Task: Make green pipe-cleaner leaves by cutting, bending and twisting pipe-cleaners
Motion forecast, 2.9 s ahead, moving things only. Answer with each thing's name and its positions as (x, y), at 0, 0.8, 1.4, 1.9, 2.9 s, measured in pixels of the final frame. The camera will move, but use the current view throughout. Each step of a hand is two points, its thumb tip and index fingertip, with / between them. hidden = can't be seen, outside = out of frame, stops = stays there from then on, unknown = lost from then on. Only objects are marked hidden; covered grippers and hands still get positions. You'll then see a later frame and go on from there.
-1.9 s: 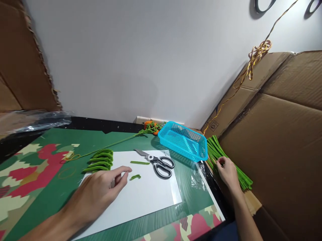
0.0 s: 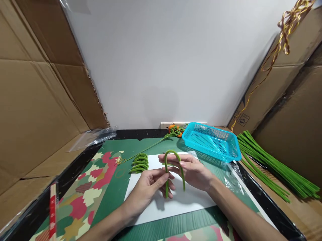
long green pipe-cleaner: (172, 152) (181, 146) (183, 146) (180, 149) (180, 149)
left hand: (171, 173)/(174, 182) (180, 187)/(181, 181) (181, 190)/(183, 187) (183, 199)/(181, 202) (184, 193)/(181, 203)
right hand: (180, 165)/(168, 160) (181, 158)/(177, 154) (181, 158)/(178, 151) (180, 162)/(175, 153) (180, 159)/(175, 153)

